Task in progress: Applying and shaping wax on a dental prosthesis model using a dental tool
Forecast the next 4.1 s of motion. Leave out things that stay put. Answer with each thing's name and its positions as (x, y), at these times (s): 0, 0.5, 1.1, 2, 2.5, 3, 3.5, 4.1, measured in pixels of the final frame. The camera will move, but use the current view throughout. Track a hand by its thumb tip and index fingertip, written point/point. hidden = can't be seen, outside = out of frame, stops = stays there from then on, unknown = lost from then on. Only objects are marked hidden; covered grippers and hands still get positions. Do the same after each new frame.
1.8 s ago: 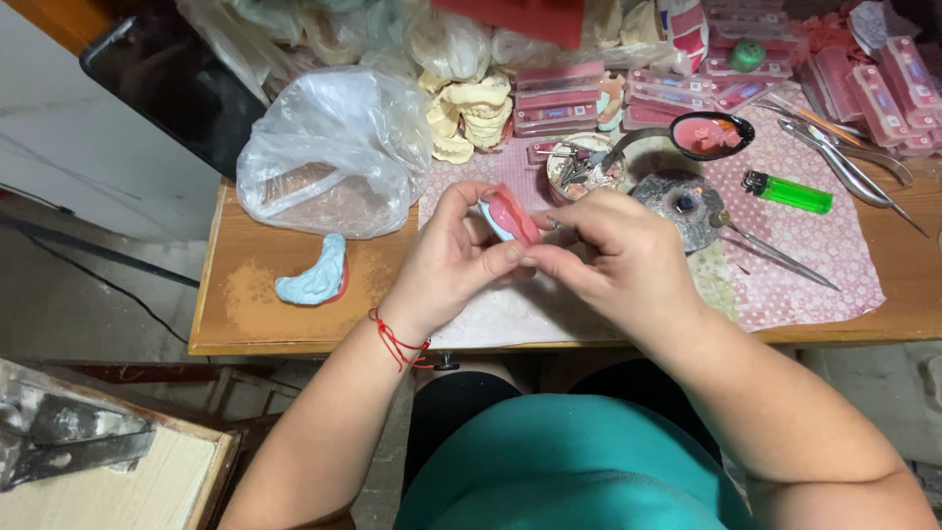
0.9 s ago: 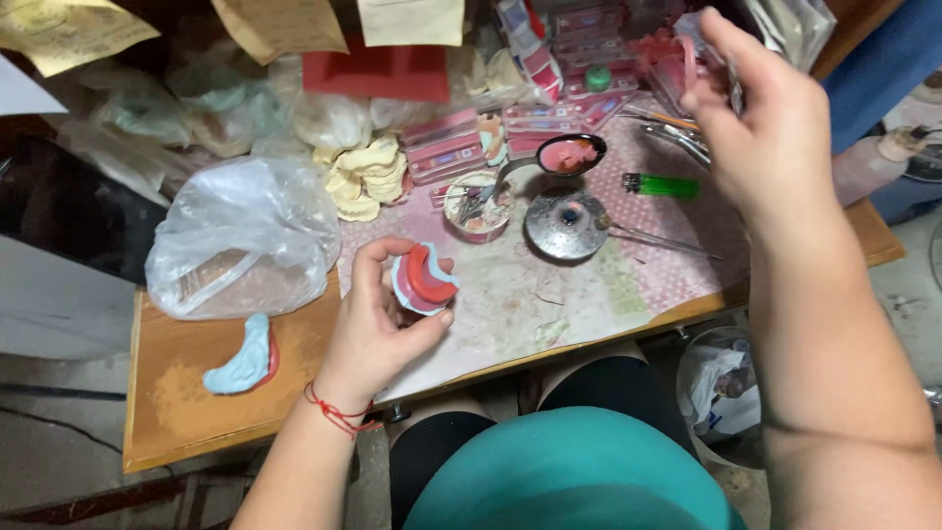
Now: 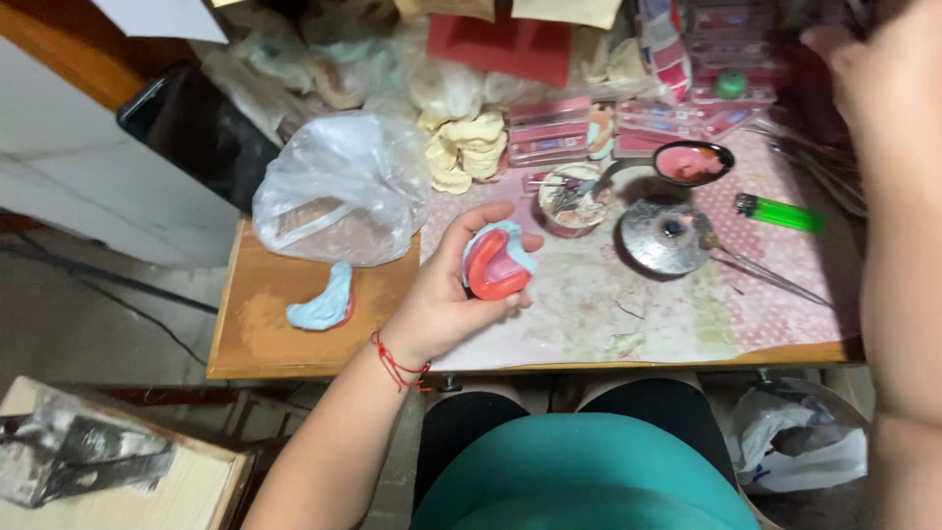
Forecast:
blue dental model with red wax rim and pink palate: (497, 262) (510, 263) (540, 287) (539, 284) (539, 285) (538, 287) (536, 291) (537, 299)
flat-handled metal scalpel: hidden (831, 222) (619, 290) (578, 295) stops
left hand: (524, 303)/(508, 218) (530, 302)/(516, 224) (524, 322)/(567, 241) (529, 312)/(555, 247) (526, 313)/(554, 256) (522, 316)/(556, 255) (519, 319)/(560, 260) (516, 324)/(566, 277)
right hand: (802, 33)/outside (839, 235)/(828, 211) (643, 297)/(626, 274) (586, 301)/(607, 294) (585, 297)/(612, 291) (583, 292)/(611, 285) (581, 290)/(614, 283) (580, 294)/(605, 281)

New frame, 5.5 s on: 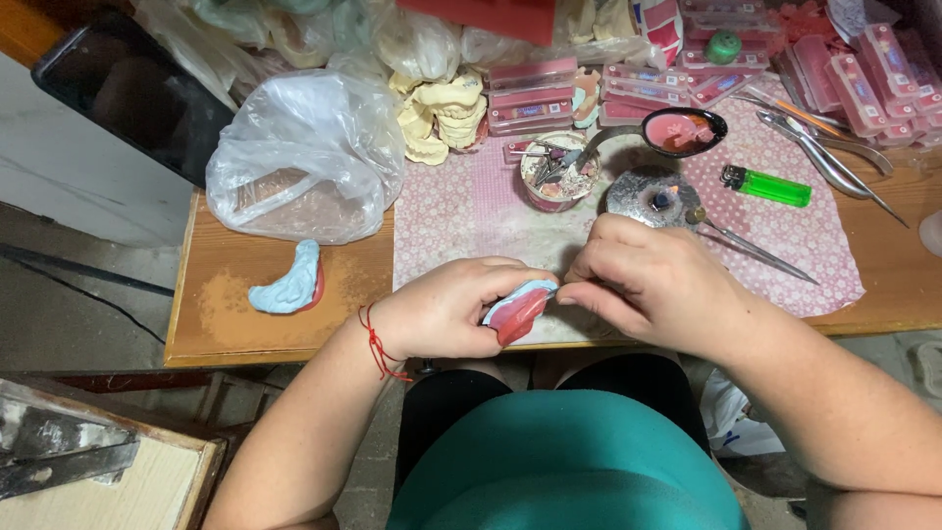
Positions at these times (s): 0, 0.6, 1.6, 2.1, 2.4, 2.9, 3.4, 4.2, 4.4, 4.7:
blue dental model with red wax rim and pink palate: (518, 309) (515, 296) (483, 252) (414, 197) (418, 195) (411, 189) (443, 192) (631, 221) (620, 229) (606, 235)
flat-handled metal scalpel: (556, 291) hidden (756, 86) (788, 164) (801, 195) (874, 216) stops
thin metal wax spatula: (758, 253) (758, 253) (758, 253) (758, 253) (758, 253) (758, 253) (761, 238) (765, 214) (752, 208) (750, 213)
left hand: (517, 336)/(558, 292) (509, 339)/(536, 292) (507, 296)/(516, 218) (458, 232)/(427, 151) (460, 225)/(425, 150) (452, 216)/(391, 138) (469, 230)/(416, 139) (612, 270)/(651, 177) (605, 275)/(627, 184) (593, 278)/(614, 192)
right hand: (563, 295)/(577, 283) (567, 255)/(578, 258) (702, 108)/(715, 97) (752, 194)/(759, 169) (822, 207)/(823, 198) (507, 366)/(544, 260) (686, 259)/(707, 235) (762, 211)/(744, 193) (762, 205)/(738, 195) (771, 208)/(739, 204)

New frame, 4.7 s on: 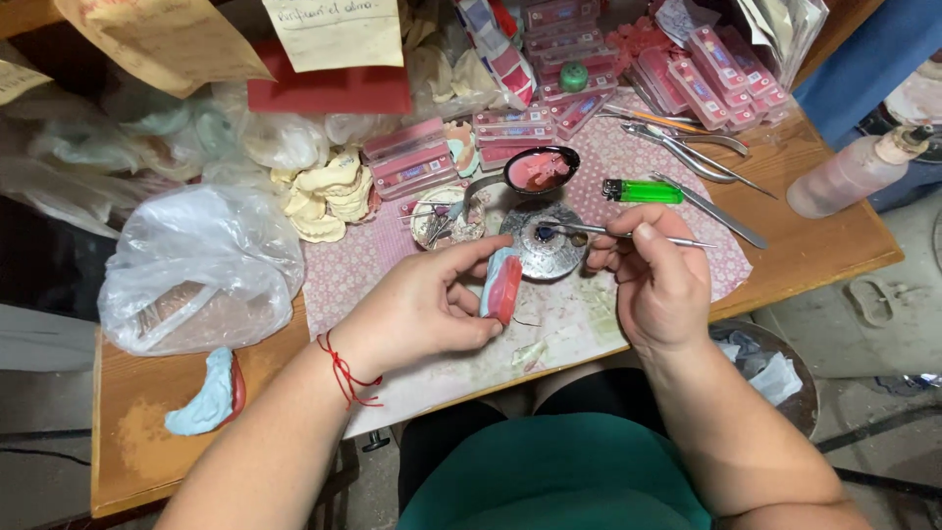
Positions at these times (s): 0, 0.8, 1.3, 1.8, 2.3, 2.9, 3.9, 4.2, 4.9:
blue dental model with red wax rim and pink palate: (500, 286) (512, 303) (516, 308) (511, 285) (512, 281) (504, 270) stops
thin metal wax spatula: (626, 234) (621, 235) (648, 205) (640, 193) (639, 191) (608, 261) (634, 198) (629, 234) (609, 258)
left hand: (495, 332)/(500, 242) (507, 349)/(520, 265) (508, 349)/(523, 266) (504, 333)/(512, 243) (500, 325)/(507, 240) (494, 315)/(497, 229) (494, 318)/(497, 228) (492, 317)/(498, 228) (496, 318)/(506, 226)
right hand: (640, 227)/(615, 227) (636, 234)/(618, 228) (656, 204)/(639, 193) (647, 188)/(630, 183) (662, 189)/(638, 184) (624, 274)/(601, 262) (642, 193)/(620, 187) (644, 230)/(618, 226) (627, 273)/(601, 261)

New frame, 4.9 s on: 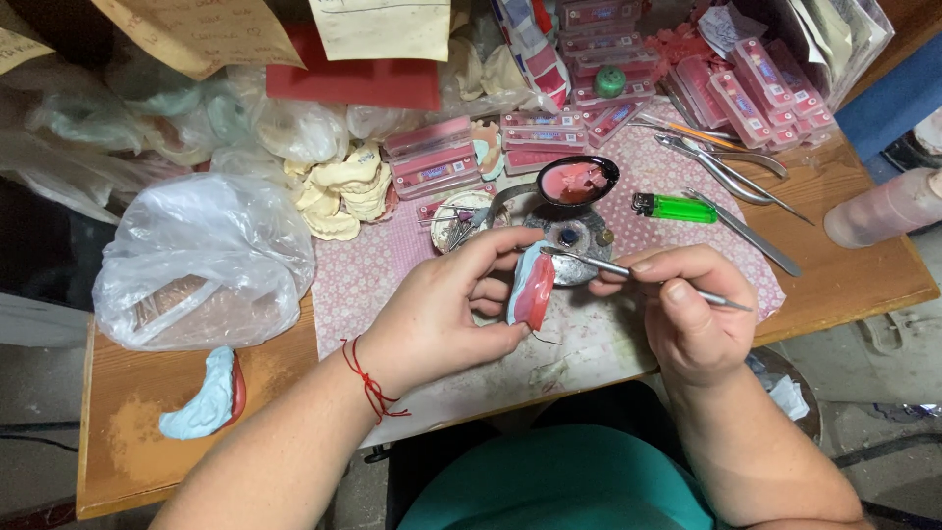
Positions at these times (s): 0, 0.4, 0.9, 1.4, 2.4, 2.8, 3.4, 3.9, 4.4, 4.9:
thin metal wax spatula: (648, 278) (657, 249) (664, 248) (663, 249) (658, 272) (646, 286) (642, 283) (637, 297) (635, 313) (659, 243)
left hand: (520, 333)/(537, 236) (513, 320)/(522, 224) (516, 326)/(522, 224) (512, 325)/(521, 228) (513, 329)/(529, 232) (512, 328)/(530, 229) (513, 329)/(530, 230) (512, 327)/(531, 228) (513, 328)/(532, 226) (506, 325)/(516, 222)
right hand: (669, 297)/(638, 281) (671, 250)/(646, 238) (662, 246)/(648, 238) (665, 247)/(649, 240) (677, 274)/(647, 266) (657, 295)/(628, 282) (648, 294)/(618, 280) (647, 308)/(616, 296) (644, 330)/(616, 320) (676, 246)/(660, 235)

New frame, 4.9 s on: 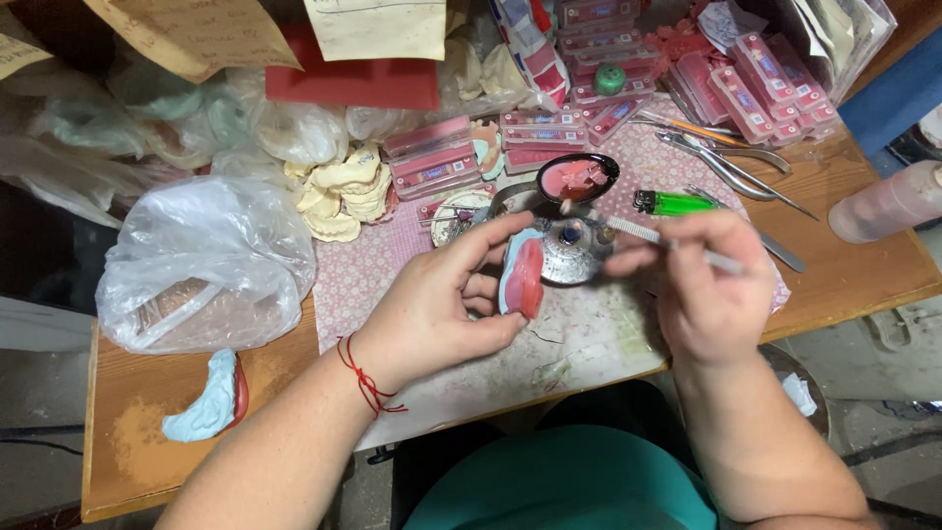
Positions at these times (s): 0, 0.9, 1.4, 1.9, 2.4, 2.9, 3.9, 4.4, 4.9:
thin metal wax spatula: (662, 240) (649, 276) (637, 295) (661, 246) (659, 242) (679, 211) (637, 285) (645, 289) (644, 302)
left hand: (509, 324)/(517, 221) (511, 320)/(527, 224) (510, 319)/(526, 223) (512, 312)/(525, 217) (511, 319)/(529, 221) (514, 320)/(531, 226) (508, 320)/(530, 227) (511, 317)/(533, 226) (509, 319)/(538, 225)
right hand: (679, 242)/(662, 232) (673, 285)/(648, 270) (653, 311)/(628, 293) (686, 246)/(654, 236) (665, 231)/(643, 232) (677, 201)/(661, 199) (645, 298)/(627, 279) (656, 303)/(637, 284) (656, 324)/(637, 301)

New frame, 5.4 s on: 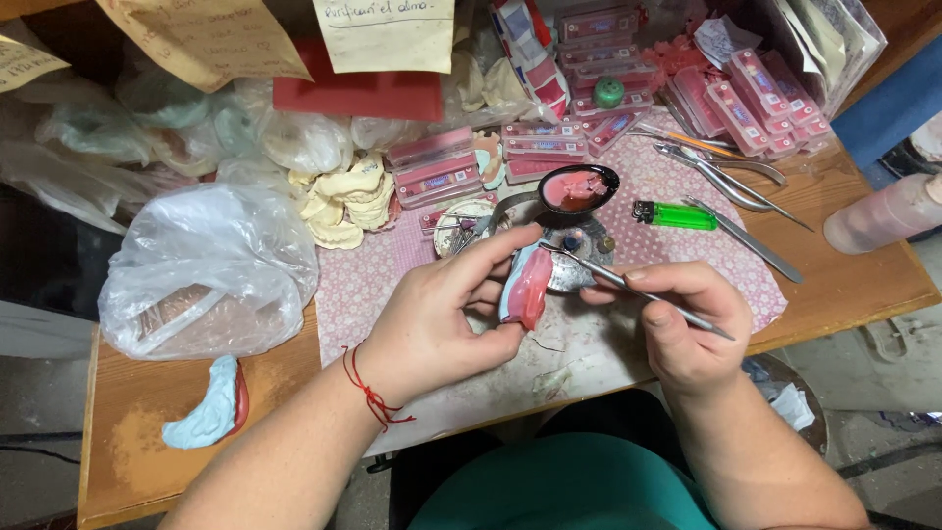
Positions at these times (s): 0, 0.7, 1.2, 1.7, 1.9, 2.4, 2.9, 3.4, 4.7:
thin metal wax spatula: (636, 290) (675, 230) (676, 239) (632, 307) (631, 304) (650, 301) (673, 232) (646, 290) (639, 314)
right hand: (652, 313)/(640, 283) (678, 225)/(661, 218) (689, 239)/(671, 229) (638, 326)/(622, 307) (642, 323)/(627, 304) (663, 318)/(644, 296) (683, 224)/(658, 218) (669, 302)/(644, 282) (657, 332)/(628, 310)

